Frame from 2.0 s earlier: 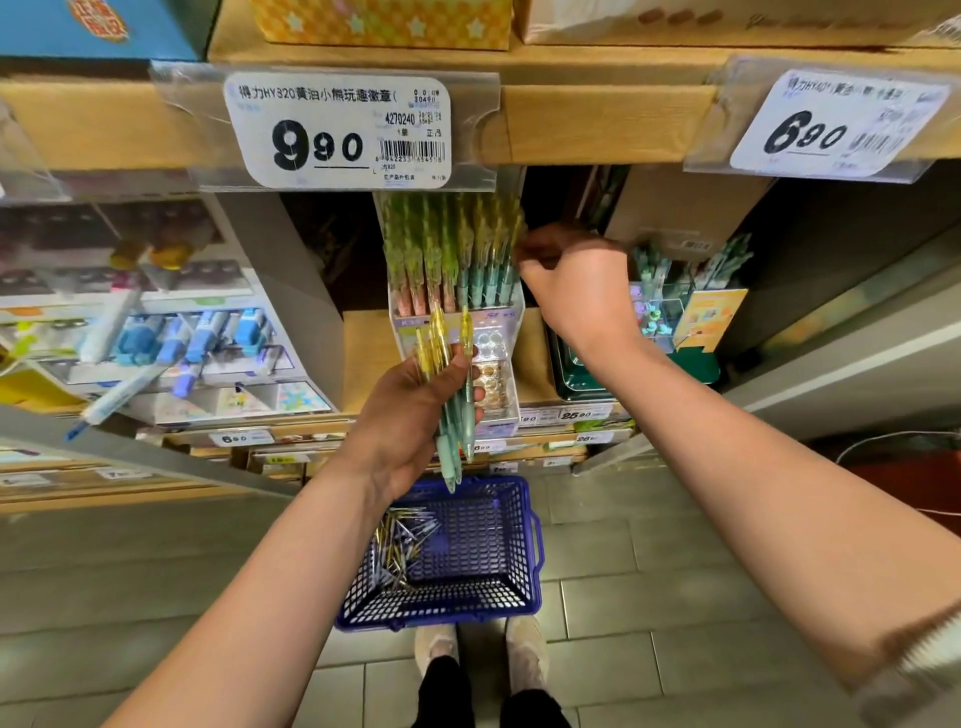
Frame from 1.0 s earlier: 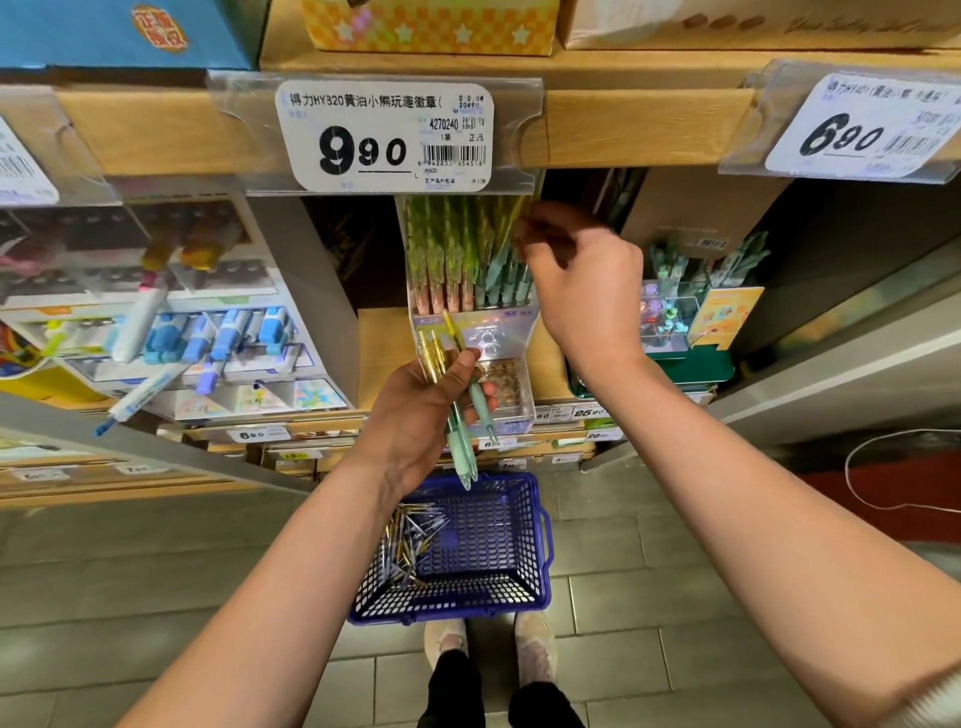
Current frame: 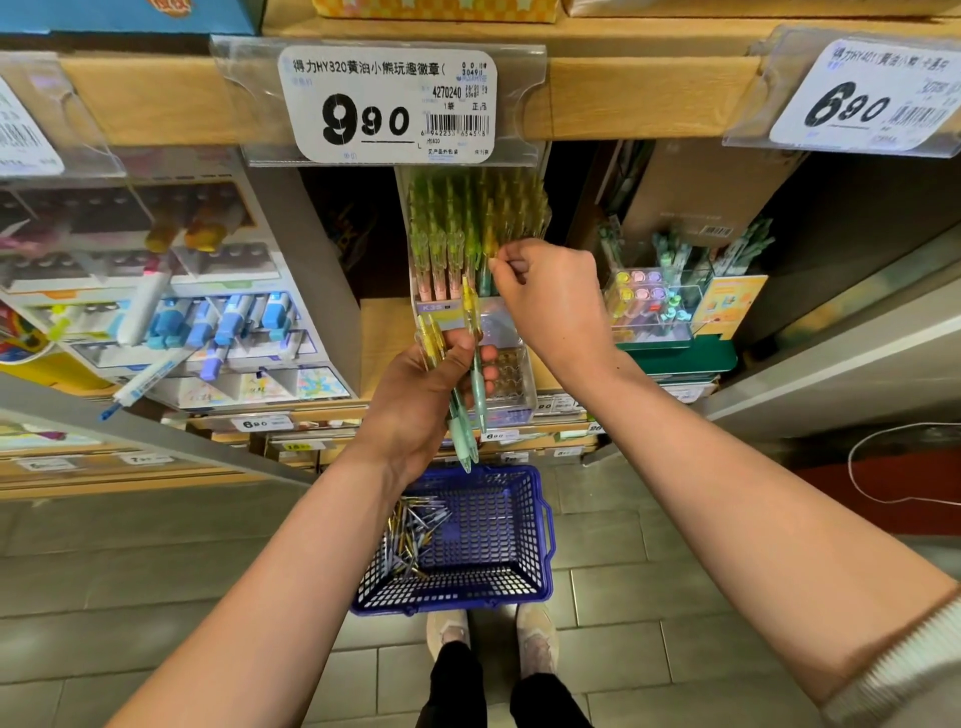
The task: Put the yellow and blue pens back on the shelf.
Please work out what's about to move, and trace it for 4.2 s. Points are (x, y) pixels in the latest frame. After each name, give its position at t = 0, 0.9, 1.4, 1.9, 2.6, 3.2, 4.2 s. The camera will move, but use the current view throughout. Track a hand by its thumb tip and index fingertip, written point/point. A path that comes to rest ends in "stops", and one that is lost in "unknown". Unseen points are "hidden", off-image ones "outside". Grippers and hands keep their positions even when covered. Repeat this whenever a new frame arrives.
bunch of yellow and blue pens: (451, 393) (462, 404) (466, 415) (472, 419) (461, 421) (490, 382) (536, 253)
yellow and blue pen: (475, 353) (527, 230) (510, 252) stops
yellow and blue pen: hidden hidden hidden (493, 406) (545, 230) (524, 249) (524, 249)
left hand: (470, 343)/(485, 340) (470, 332)/(481, 351) (480, 369)/(487, 360) (496, 366)/(513, 366) (447, 377)/(487, 382) (495, 365)/(496, 356) (451, 337)/(473, 340)
right hand: (499, 259)/(498, 268) (550, 221)/(551, 237) (514, 260)/(515, 256) (487, 355)/(477, 351) (569, 215)/(564, 198) (512, 281)/(520, 305) (547, 251)/(549, 244)

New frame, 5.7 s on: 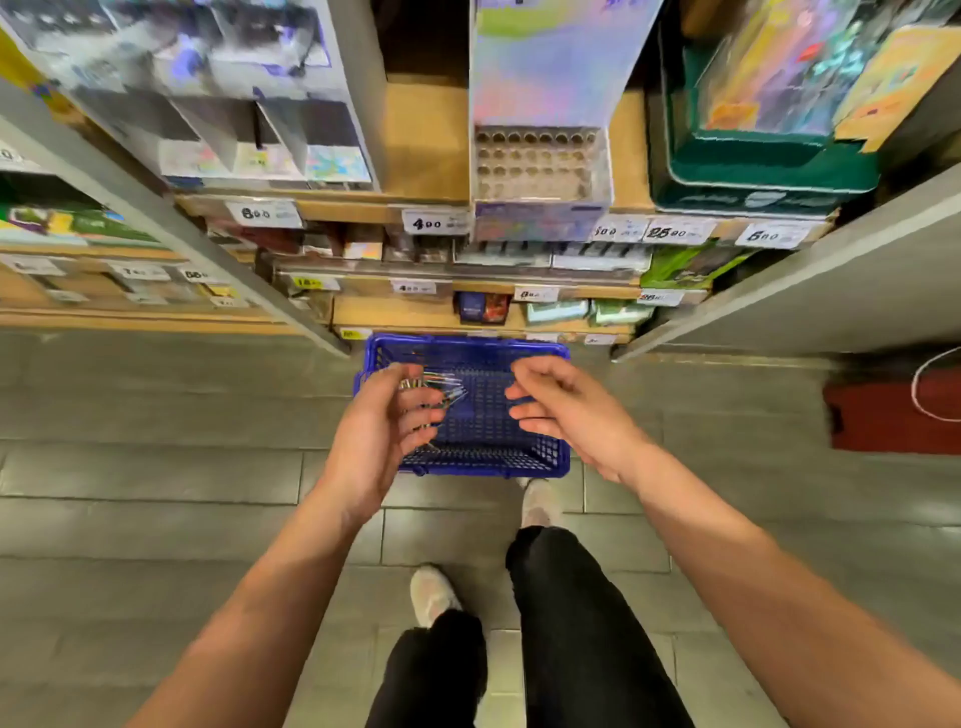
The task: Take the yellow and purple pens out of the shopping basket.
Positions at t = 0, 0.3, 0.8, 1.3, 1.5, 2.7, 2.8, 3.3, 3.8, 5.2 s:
bunch of yellow and purple pens: hidden hidden hidden (461, 421) (477, 419) (426, 400) (418, 401) (417, 399) (407, 399) (414, 393)
left hand: (399, 369)/(422, 373) (387, 402)/(399, 401) (398, 379)/(410, 383) (401, 373)/(412, 380) (412, 376)/(420, 385) (434, 405)/(437, 406) (428, 395)/(431, 404) (418, 394)/(423, 393) (409, 393)/(411, 389) (416, 381)/(420, 380)
right hand: (511, 376)/(505, 377) (462, 423)/(463, 420) (463, 413)/(462, 404) (471, 406)/(471, 405) (489, 402)/(485, 402) (441, 391)/(442, 399) (443, 415)/(443, 413) (478, 430)/(480, 420) (421, 418)/(429, 416) (440, 430)/(427, 426)

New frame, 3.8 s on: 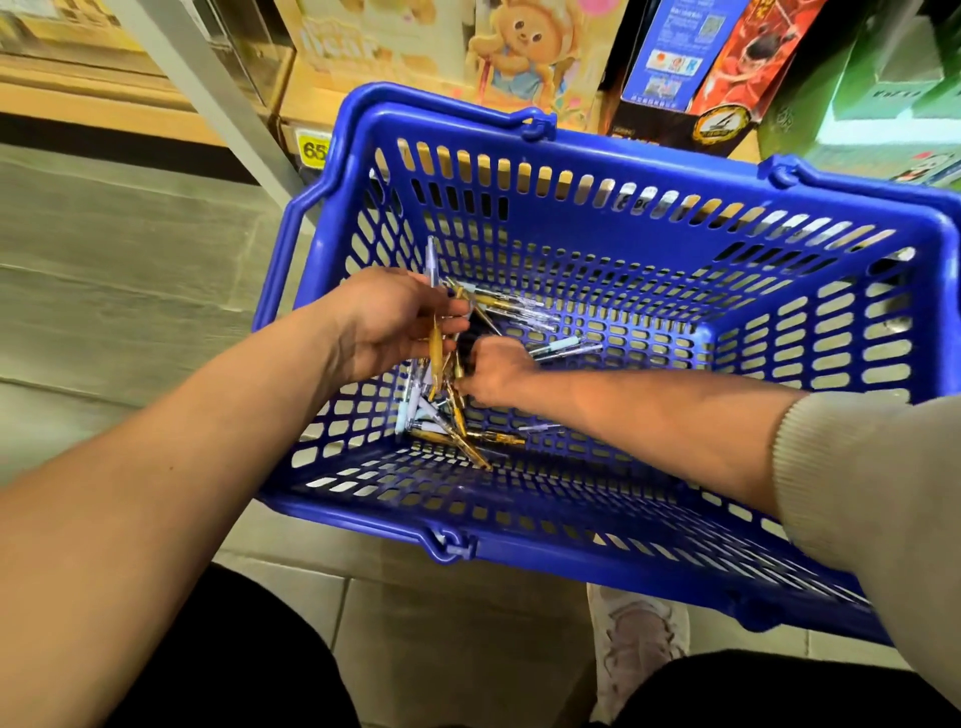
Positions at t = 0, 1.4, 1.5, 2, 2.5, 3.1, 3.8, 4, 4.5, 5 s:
bunch of yellow and purple pens: (435, 318) (457, 307) (463, 299) (463, 306) (470, 313) (482, 311) (450, 275) (446, 270) (449, 267) (454, 280)
yellow and purple pen: hidden (456, 439) (456, 439) (456, 439) (494, 391) (494, 316) hidden hidden hidden hidden
left hand: (445, 304)/(452, 293) (466, 273)/(479, 275) (470, 273)/(482, 275) (474, 276)/(488, 278) (489, 287)/(493, 296) (503, 302)/(501, 303) (464, 251)/(462, 247) (462, 252)/(462, 248) (464, 246)/(467, 244) (466, 259)/(477, 260)
right hand: (458, 385)/(476, 385) (497, 419)/(469, 405) (525, 410)/(501, 400) (511, 446)/(498, 431) (516, 344)/(511, 350) (526, 289)/(518, 289) (508, 383)/(480, 362) (462, 394)/(424, 368) (543, 413)/(532, 386) (550, 348)/(558, 342)

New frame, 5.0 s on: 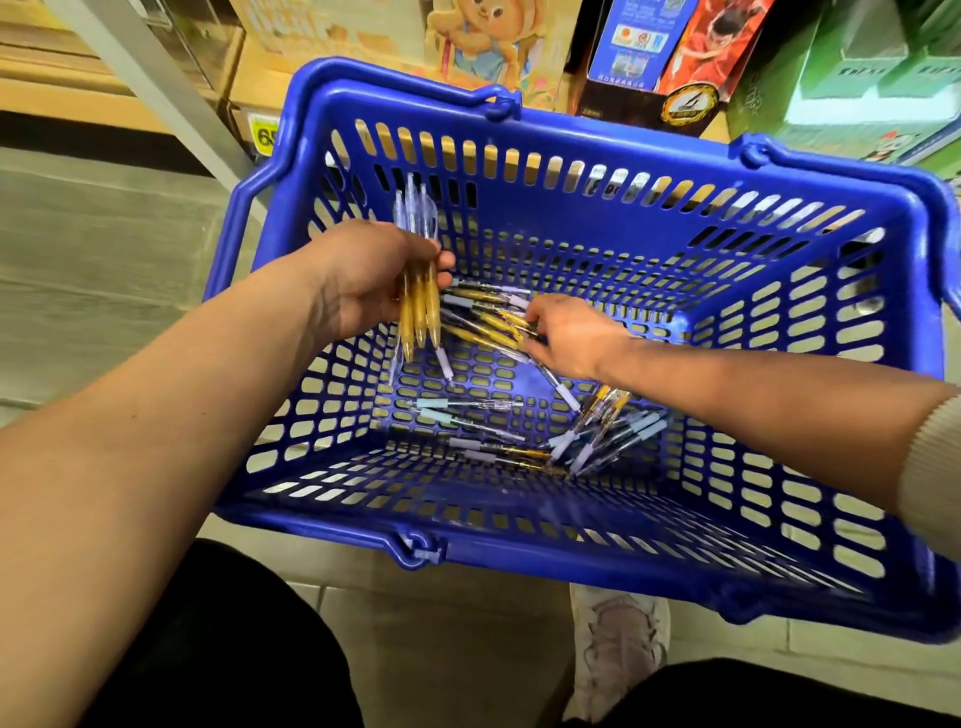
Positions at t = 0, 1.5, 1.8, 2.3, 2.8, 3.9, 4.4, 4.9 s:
bunch of yellow and purple pens: (419, 270) (431, 301) (423, 290) (417, 289) (424, 291) (402, 279) (421, 278) (415, 283)
yellow and purple pen: hidden (485, 356) (485, 356) (479, 348) (467, 283) hidden hidden hidden
yellow and purple pen: hidden hidden hidden hidden (471, 367) (471, 367) (471, 367) (482, 348)
left hand: (431, 247)/(443, 248) (461, 287)/(465, 289) (453, 282)/(450, 279) (441, 275)/(449, 279) (450, 273)/(456, 281) (435, 260)/(433, 265) (463, 250)/(471, 252) (444, 258)/(466, 257)
right hand: (525, 339)/(533, 333) (456, 259)/(455, 253) (489, 302)/(485, 305) (499, 367)/(497, 356) (466, 331)/(455, 321) (524, 388)/(516, 378) (482, 390)/(487, 367) (498, 354)/(507, 344)

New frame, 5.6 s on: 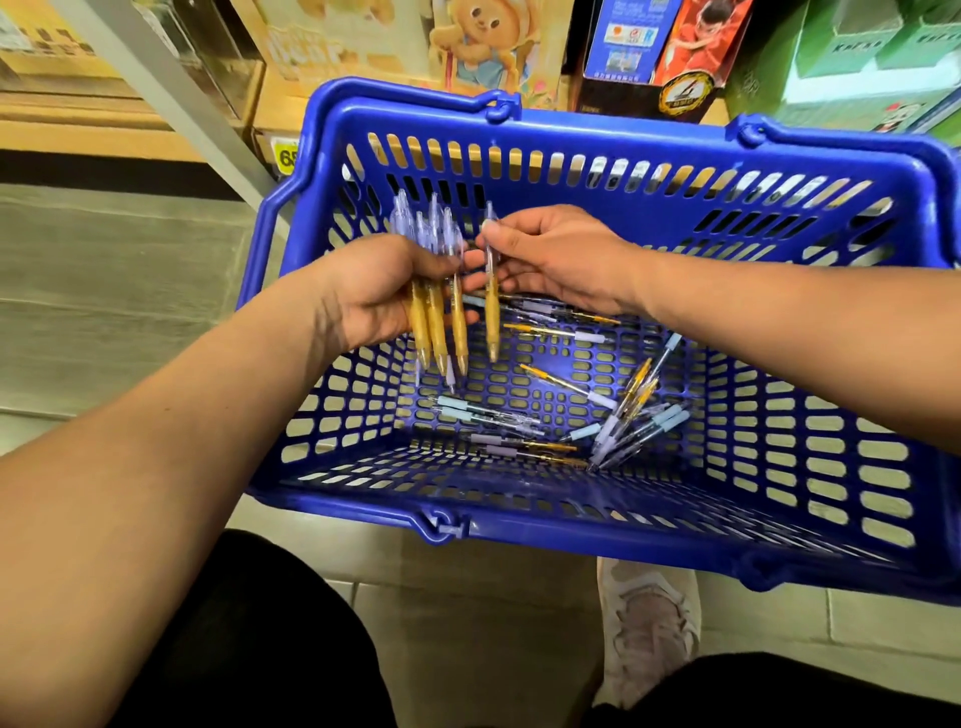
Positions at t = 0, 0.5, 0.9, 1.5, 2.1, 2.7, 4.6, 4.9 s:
bunch of yellow and purple pens: (435, 290) (443, 292) (450, 296) (403, 273) (405, 272) (440, 278) (422, 279) (412, 255)
yellow and purple pen: hidden hidden hidden hidden (495, 328) (501, 278) hidden hidden
left hand: (452, 274)/(479, 262) (467, 271)/(484, 270) (472, 277)/(487, 272) (416, 249)/(430, 248) (431, 238)/(439, 248) (473, 259)/(481, 267) (464, 267)/(466, 271) (449, 233)/(455, 234)
right hand: (482, 236)/(475, 250) (476, 237)/(472, 241) (473, 245)/(470, 252) (536, 317)/(521, 293) (520, 362)/(532, 355) (492, 230)/(491, 237) unknown

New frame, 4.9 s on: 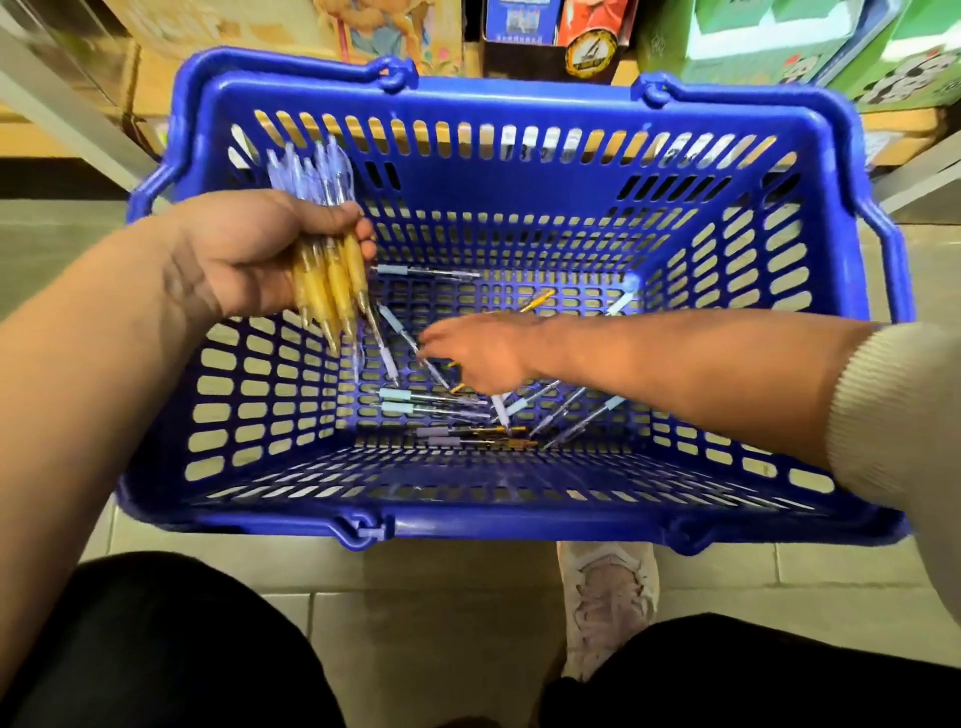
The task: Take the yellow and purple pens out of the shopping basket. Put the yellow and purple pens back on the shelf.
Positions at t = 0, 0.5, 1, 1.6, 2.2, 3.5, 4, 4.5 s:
bunch of yellow and purple pens: (323, 243) (305, 231) (325, 241) (359, 261) (394, 263) hidden hidden hidden
yellow and purple pen: hidden hidden (438, 329) (446, 269) (458, 260) hidden hidden hidden
left hand: (361, 217)/(368, 217) (337, 200)/(346, 201) (357, 214)/(364, 213) (392, 245)/(401, 251) (429, 253)/(441, 252) unknown
right hand: (472, 361)/(418, 347) (416, 363)/(371, 360) (469, 350)/(458, 328) (438, 268)/(439, 265) (452, 232)/(437, 237) unknown

